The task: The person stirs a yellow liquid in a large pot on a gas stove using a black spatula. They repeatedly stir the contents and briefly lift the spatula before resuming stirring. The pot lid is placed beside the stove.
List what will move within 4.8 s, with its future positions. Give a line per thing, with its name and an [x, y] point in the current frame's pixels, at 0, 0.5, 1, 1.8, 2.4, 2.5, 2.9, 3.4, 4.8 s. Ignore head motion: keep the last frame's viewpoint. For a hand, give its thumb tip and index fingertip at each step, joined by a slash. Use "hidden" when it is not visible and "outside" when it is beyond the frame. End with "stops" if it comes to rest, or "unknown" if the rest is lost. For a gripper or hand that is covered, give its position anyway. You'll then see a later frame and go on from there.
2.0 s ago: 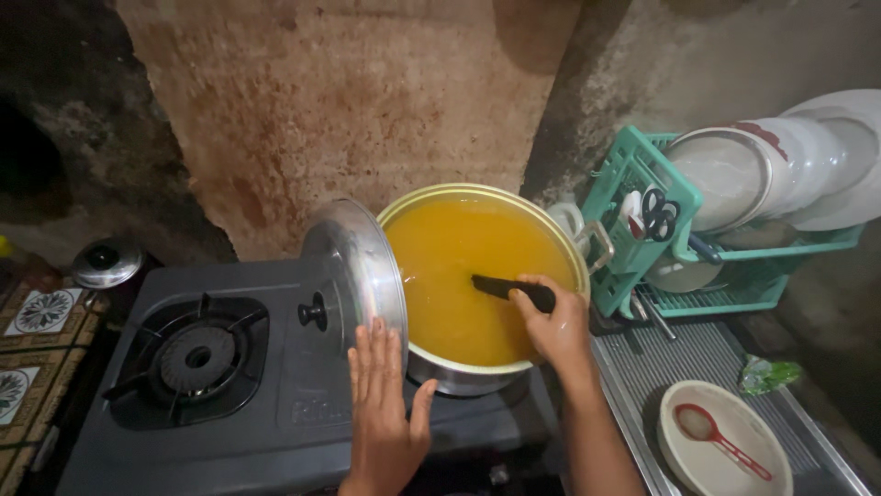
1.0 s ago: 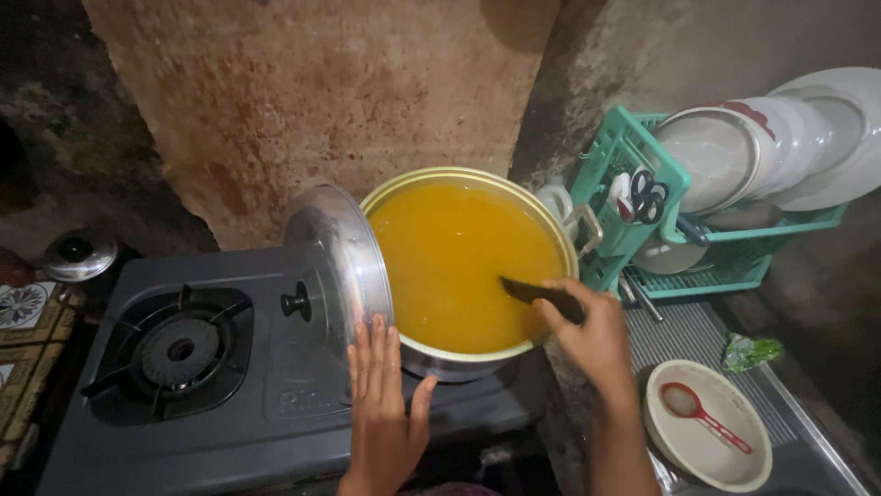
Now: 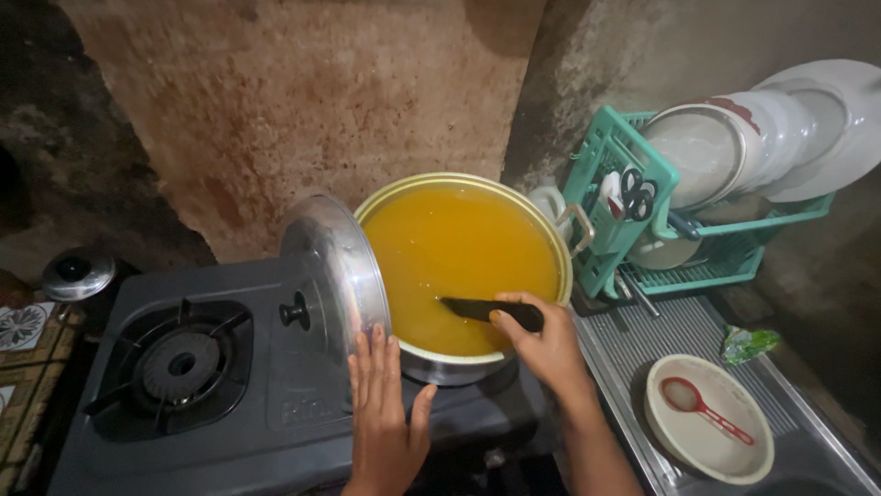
black spatula: [486, 311] [525, 291] [546, 288] [504, 318] [532, 325] [538, 322] [547, 300] [526, 277] [498, 269]
right hand: [496, 315]/[499, 299] [535, 294]/[543, 279] [545, 296]/[554, 276] [514, 314]/[516, 305] [549, 310]/[546, 305] [556, 308]/[555, 301] [557, 295]/[564, 283] [528, 273]/[536, 264] [508, 264]/[513, 255]

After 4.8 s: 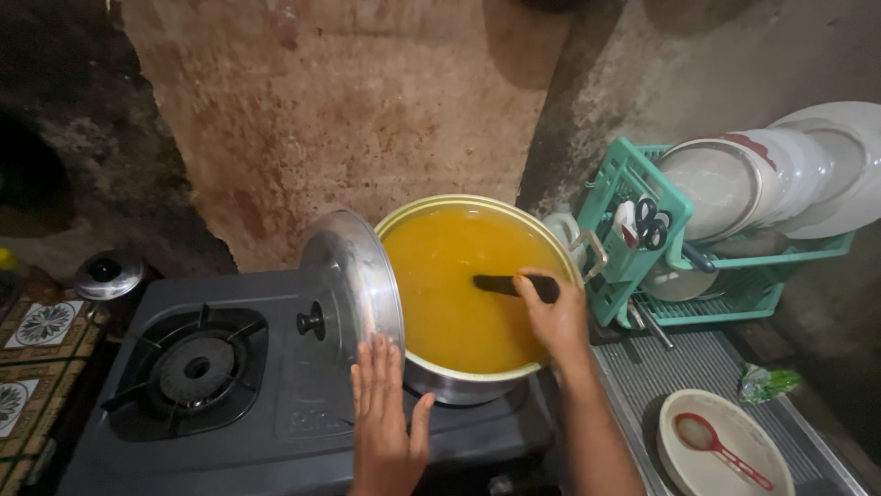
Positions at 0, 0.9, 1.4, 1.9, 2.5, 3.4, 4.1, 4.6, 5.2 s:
black spatula: [509, 285] [561, 317] [501, 336] [499, 319] [556, 300] [529, 343] [534, 351] [564, 332] [541, 297]
left hand: [424, 394]/[390, 345] [443, 398]/[414, 350] [446, 398]/[416, 350] [442, 395]/[411, 347] [439, 393]/[409, 347] [447, 403]/[418, 355] [442, 407]/[412, 359] [441, 406]/[411, 359] [433, 404]/[401, 354]
right hand: [519, 280]/[524, 273] [562, 316]/[566, 302] [509, 339]/[512, 325] [509, 317]/[513, 308] [566, 298]/[572, 289] [535, 346]/[537, 332] [550, 342]/[547, 334] [576, 327]/[581, 316] [540, 296]/[548, 286]

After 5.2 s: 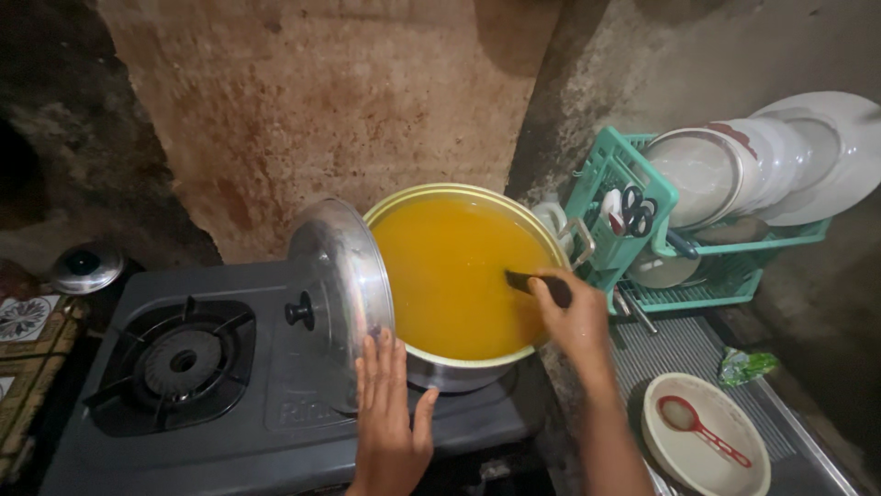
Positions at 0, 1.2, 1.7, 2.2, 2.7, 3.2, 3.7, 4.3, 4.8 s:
black spatula: [534, 284] [492, 283] [543, 278] [563, 304] [507, 327] [505, 316] [535, 291] [572, 298] [553, 337]
right hand: [533, 282]/[540, 272] [501, 279]/[506, 271] [552, 274]/[558, 266] [566, 306]/[572, 290] [512, 333]/[515, 315] [517, 312]/[519, 303] [546, 289]/[549, 278] [578, 295]/[583, 284] [561, 330]/[559, 319]

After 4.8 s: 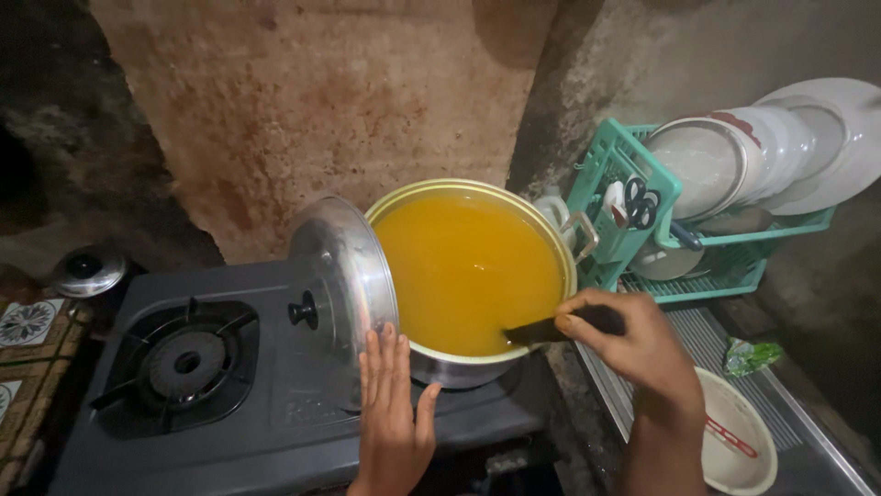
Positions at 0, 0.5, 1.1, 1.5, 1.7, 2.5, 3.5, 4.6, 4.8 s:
black spatula: [555, 329] [502, 320] [518, 275] [570, 287] [568, 289] [487, 284] [557, 330] [511, 274] [493, 284]
left hand: [432, 384]/[400, 337] [432, 388]/[400, 340] [421, 391]/[388, 343] [423, 392]/[391, 343] [425, 393]/[393, 344] [430, 395]/[398, 347] [453, 383]/[427, 336] [442, 388]/[413, 342] [444, 388]/[413, 342]
right hand: [563, 322]/[561, 311] [515, 316]/[514, 305] [527, 274]/[534, 263] [578, 284]/[585, 273] [576, 284]/[582, 274] [489, 290]/[493, 273] [573, 328]/[572, 311] [510, 278]/[515, 263] [493, 294]/[496, 276]

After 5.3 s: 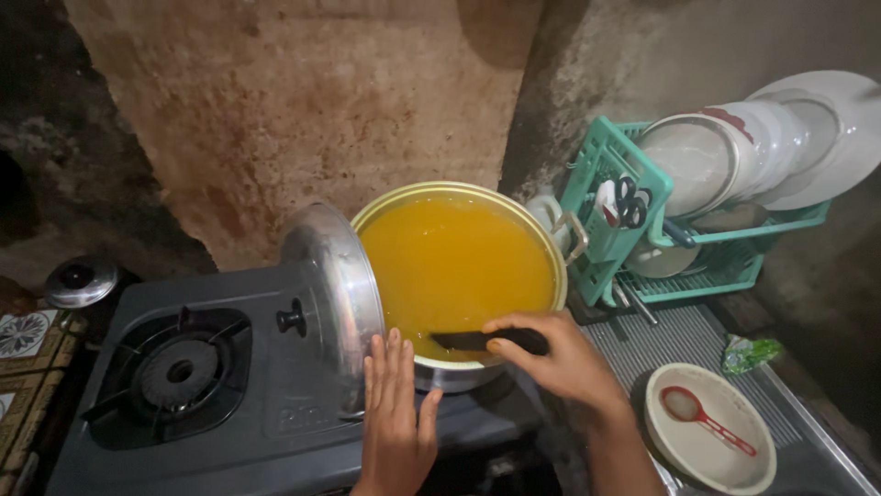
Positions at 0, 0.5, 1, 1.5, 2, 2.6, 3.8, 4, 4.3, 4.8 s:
black spatula: [483, 340] [541, 333] [561, 298] [515, 281] [469, 304] [519, 343] [512, 307] [484, 318] [459, 325] [475, 290]
left hand: [432, 391]/[404, 344] [439, 388]/[413, 340] [435, 389]/[409, 343] [436, 391]/[408, 345] [430, 391]/[401, 346] [433, 397]/[404, 351] [424, 400]/[394, 352] [422, 397]/[394, 352] [422, 395]/[391, 349] [416, 391]/[384, 346]
right hand: [494, 346]/[491, 327] [558, 331]/[556, 315] [566, 300]/[570, 284] [518, 284]/[522, 268] [474, 312]/[475, 295] [531, 342]/[527, 328] [512, 313]/[516, 295] [488, 327]/[490, 306] [466, 330]/[468, 313] [484, 291]/[489, 279]

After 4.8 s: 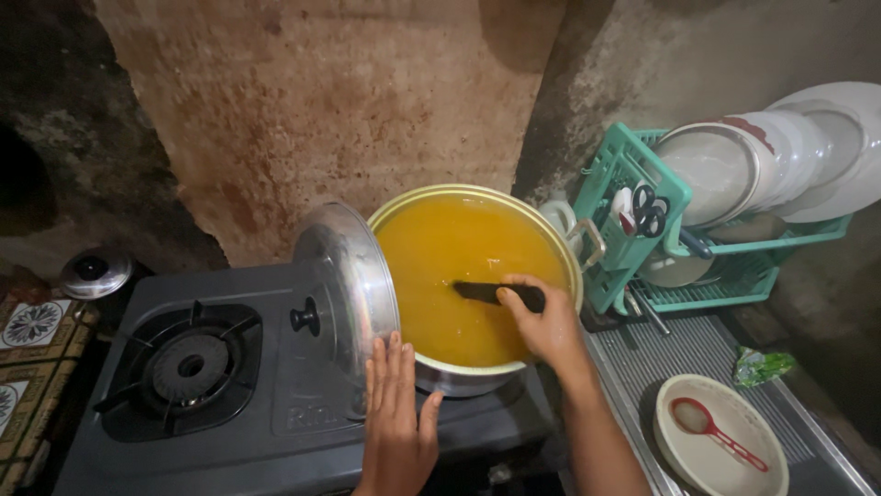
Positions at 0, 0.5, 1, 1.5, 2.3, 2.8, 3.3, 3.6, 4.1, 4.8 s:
black spatula: [494, 292] [544, 285] [575, 310] [540, 346] [493, 308] [544, 291] [567, 313] [537, 329] [494, 344] [527, 295]
left hand: [434, 393]/[403, 346] [432, 393]/[404, 348] [443, 399]/[416, 350] [453, 405]/[427, 355] [439, 403]/[411, 355] [439, 403]/[411, 355] [441, 407]/[413, 358] [444, 408]/[417, 358] [446, 409]/[419, 359] [436, 408]/[406, 359]
right hand: [503, 293]/[509, 281] [555, 285]/[561, 272] [579, 313]/[582, 297] [546, 351]/[545, 330] [501, 309]/[507, 296] [553, 290]/[560, 279] [571, 317]/[576, 298] [541, 336]/[544, 314] [505, 346]/[506, 328] [536, 295]/[543, 284]

